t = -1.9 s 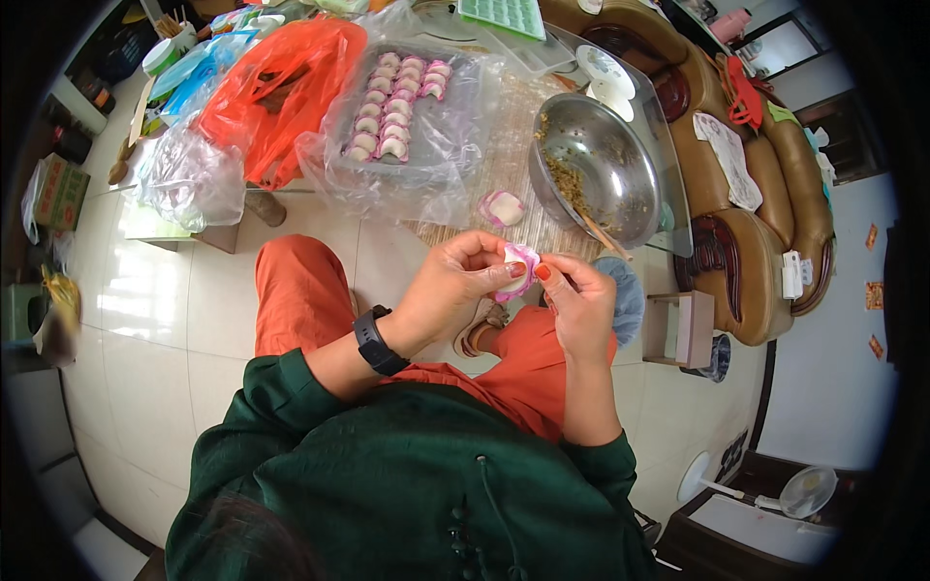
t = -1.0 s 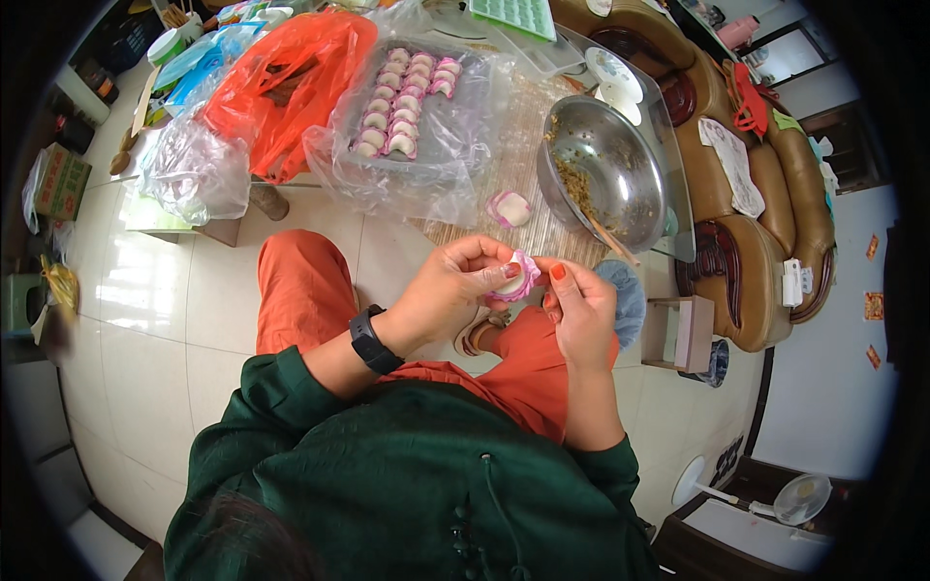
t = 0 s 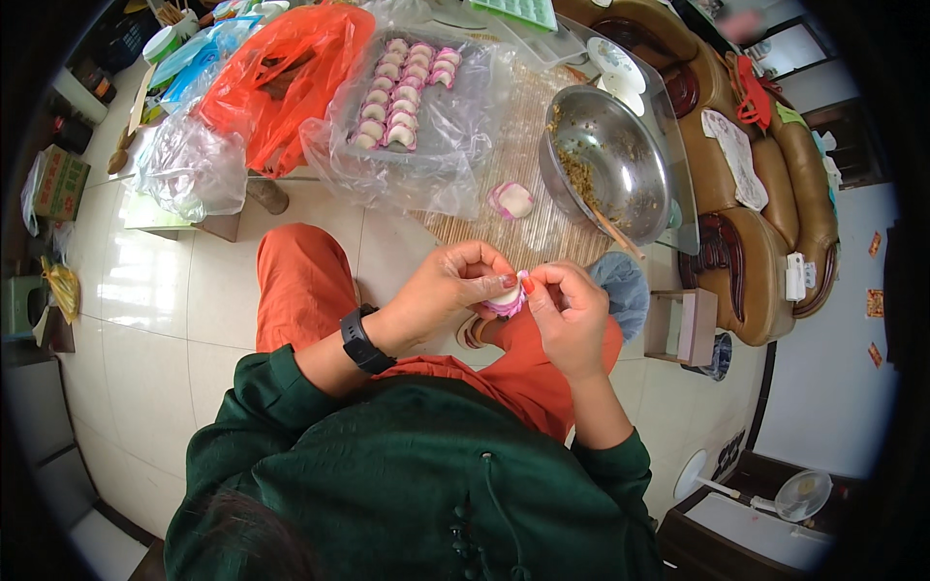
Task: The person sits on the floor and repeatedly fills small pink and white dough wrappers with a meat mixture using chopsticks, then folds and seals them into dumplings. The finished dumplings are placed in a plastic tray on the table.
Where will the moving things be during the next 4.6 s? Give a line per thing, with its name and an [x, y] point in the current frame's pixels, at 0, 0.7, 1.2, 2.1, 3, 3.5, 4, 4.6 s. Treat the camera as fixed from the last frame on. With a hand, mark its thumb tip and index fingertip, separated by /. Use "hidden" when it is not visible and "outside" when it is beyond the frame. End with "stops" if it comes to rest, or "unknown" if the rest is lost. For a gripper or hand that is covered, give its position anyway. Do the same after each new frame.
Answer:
pink and white dumpling: [507, 298] [491, 320] [500, 262] [472, 200] [448, 96] [438, 88] stops
pink and white dumpling wrapper: [513, 200] [513, 200] [513, 200] hidden hidden hidden [515, 205] [463, 255]
left hand: [507, 278]/[509, 274] [489, 304]/[500, 296] [482, 267]/[494, 246] [449, 158]/[500, 169] [368, 124]/[411, 130] [365, 125]/[404, 128] [428, 178]/[454, 188] [474, 246]/[477, 236]
right hand: [532, 280]/[527, 275] [514, 299]/[507, 299] [489, 280]/[500, 258] [480, 210]/[477, 182] [448, 98]/[459, 90] [505, 137]/[507, 119] [520, 211]/[532, 192] [521, 220]/[528, 221]

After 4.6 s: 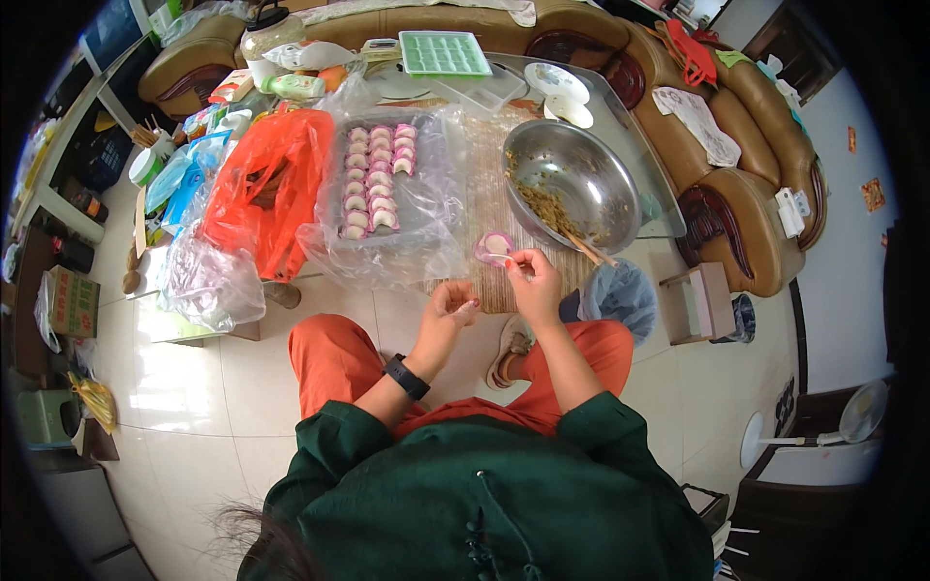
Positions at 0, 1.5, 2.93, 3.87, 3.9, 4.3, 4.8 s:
pink and white dumpling wrapper: [466, 308] [465, 327] [505, 248] [504, 284] [503, 285] [491, 278] [476, 263]
pair of wooden chopsticks: [583, 247] [572, 181] [614, 299] [589, 288] [588, 288] [625, 244] [574, 242]
left hand: [472, 298]/[473, 288] [472, 315]/[481, 314] [492, 206]/[524, 230] [489, 235]/[525, 265] [489, 236]/[525, 266] [488, 258]/[508, 261] [491, 265]/[494, 251]
right hand: [508, 263]/[514, 262] [569, 167]/[567, 177] [641, 330]/[642, 320] [644, 275]/[631, 278] [642, 275]/[629, 278] [668, 242]/[656, 243] [613, 242]/[601, 210]

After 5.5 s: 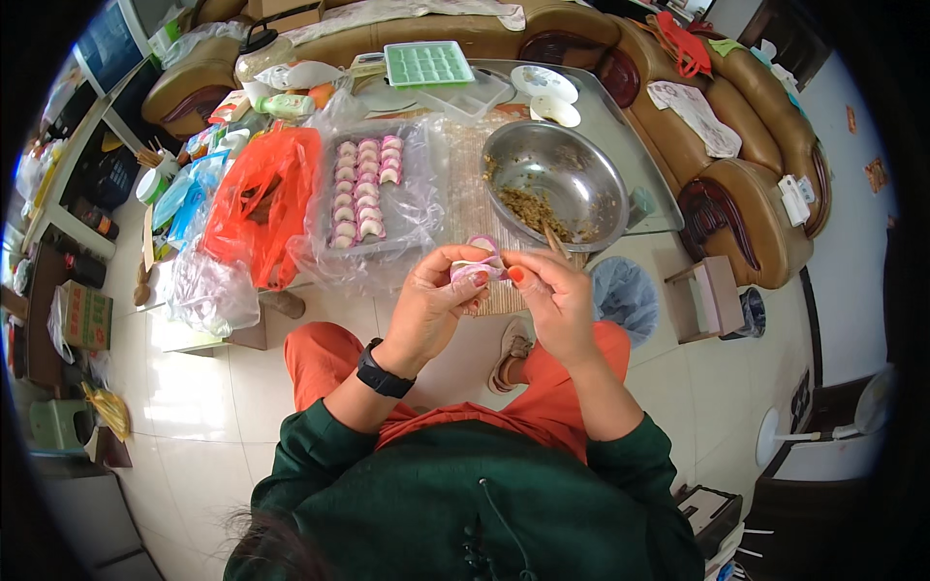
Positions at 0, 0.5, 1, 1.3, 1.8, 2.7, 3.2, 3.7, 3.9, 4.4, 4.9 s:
pink and white dumpling wrapper: [477, 270] [476, 274] [477, 279] [479, 282] [482, 290] [477, 313] [477, 322] [479, 334] [479, 325] [452, 274] [456, 276]
left hand: [477, 278]/[479, 253] [481, 280]/[485, 256] [481, 283]/[483, 252] [482, 294]/[485, 250] [490, 307]/[495, 266] [484, 325]/[483, 314] [479, 329]/[474, 331] [481, 335]/[481, 339] [480, 332]/[482, 335] [452, 274]/[458, 269] [455, 275]/[460, 267]
right hand: [514, 272]/[514, 264] [513, 275]/[512, 264] [506, 280]/[505, 266] [507, 283]/[504, 271] [505, 290]/[499, 280] [490, 308]/[484, 297] [486, 307]/[478, 301] [486, 307]/[482, 306] [493, 306]/[489, 308] [492, 303]/[488, 307] [499, 284]/[486, 285]

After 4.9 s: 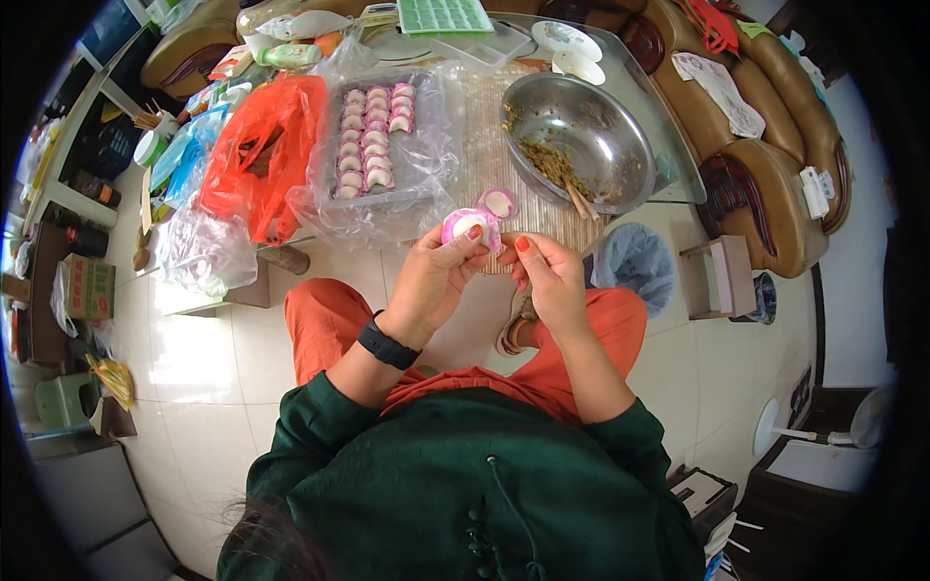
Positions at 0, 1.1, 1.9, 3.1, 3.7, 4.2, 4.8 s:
pink and white dumpling wrapper: [471, 231] [482, 246] [482, 254] [481, 269] [478, 279] [472, 304] [467, 337]
left hand: [470, 229]/[476, 221] [480, 248]/[482, 233] [479, 254]/[484, 241] [477, 262]/[484, 250] [477, 272]/[482, 264] [477, 295]/[483, 290] [473, 326]/[482, 325]
right hand: [518, 242]/[504, 242] [520, 247]/[515, 236] [512, 250]/[505, 244] [509, 255]/[504, 245] [502, 263]/[498, 260] [496, 284]/[489, 277] [491, 307]/[484, 312]

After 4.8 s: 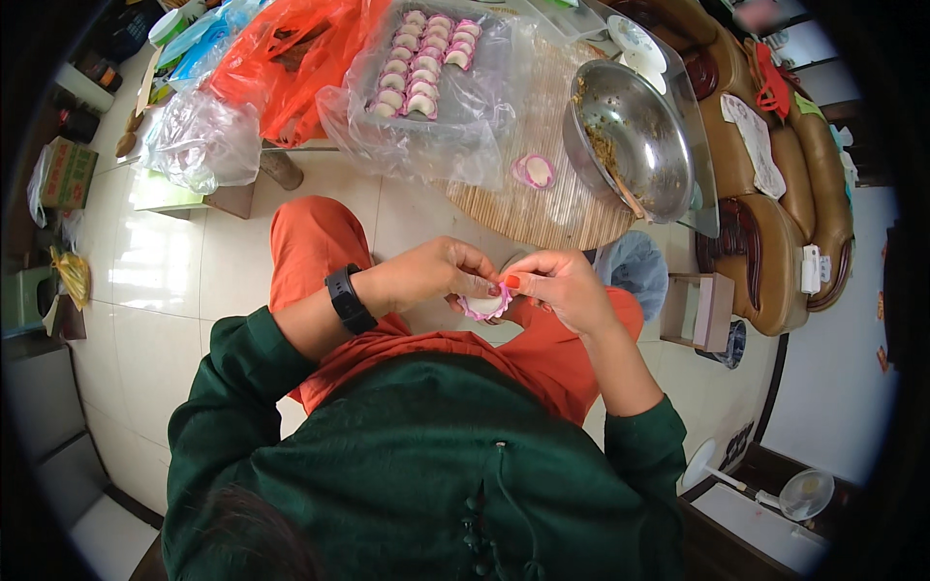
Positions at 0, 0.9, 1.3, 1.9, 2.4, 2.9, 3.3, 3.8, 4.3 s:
pink and white dumpling wrapper: [485, 301] [519, 229] [501, 197] [453, 142] [466, 74] [463, 77] [457, 73] stops
pink and white dumpling wrapper: [536, 171] [536, 171] [536, 171] [536, 171] [534, 170] [532, 168] [530, 167] [532, 178] [523, 193]
left hand: [491, 290]/[498, 291] [479, 186]/[510, 202] [487, 130]/[537, 162] [429, 108]/[474, 107] [339, 74]/[377, 65] [337, 68]/[379, 61] [349, 76]/[389, 70] [460, 158]/[480, 161] [512, 195]/[520, 188]
right hand: [516, 276]/[505, 278] [517, 245]/[518, 220] [513, 205]/[504, 178] [462, 144]/[456, 119] [467, 79]/[473, 72] [475, 86]/[481, 70] [539, 168]/[542, 146] [540, 186]/[548, 178] [538, 196]/[541, 193]

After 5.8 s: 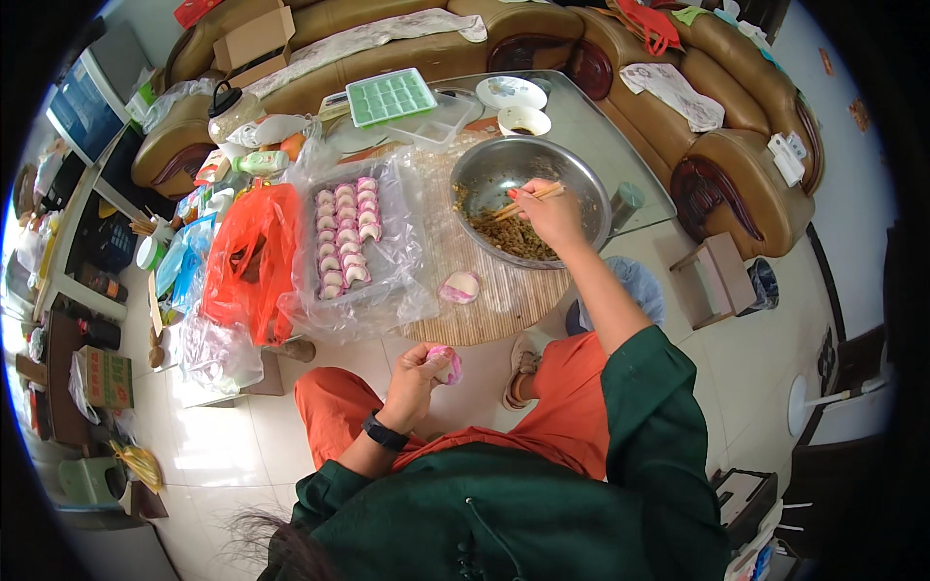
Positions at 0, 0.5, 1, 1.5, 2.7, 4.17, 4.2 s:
pink and white dumpling wrapper: [443, 365] [431, 301] [468, 259] [493, 255] [487, 288] [478, 307] [477, 308]
pair of wooden chopsticks: [525, 203] [558, 206] [588, 225] [573, 254] [582, 277] [566, 291] [563, 294]
left hand: [444, 352]/[449, 351] [423, 290]/[433, 284] [454, 244]/[470, 241] [460, 222]/[498, 234] [444, 250]/[493, 268] [431, 266]/[486, 284] [431, 266]/[486, 285]
right hand: [517, 193]/[517, 200] [577, 191]/[569, 196] [615, 215]/[607, 218] [614, 242]/[601, 243] [637, 260]/[624, 260] [619, 267]/[605, 271] [617, 266]/[604, 271]

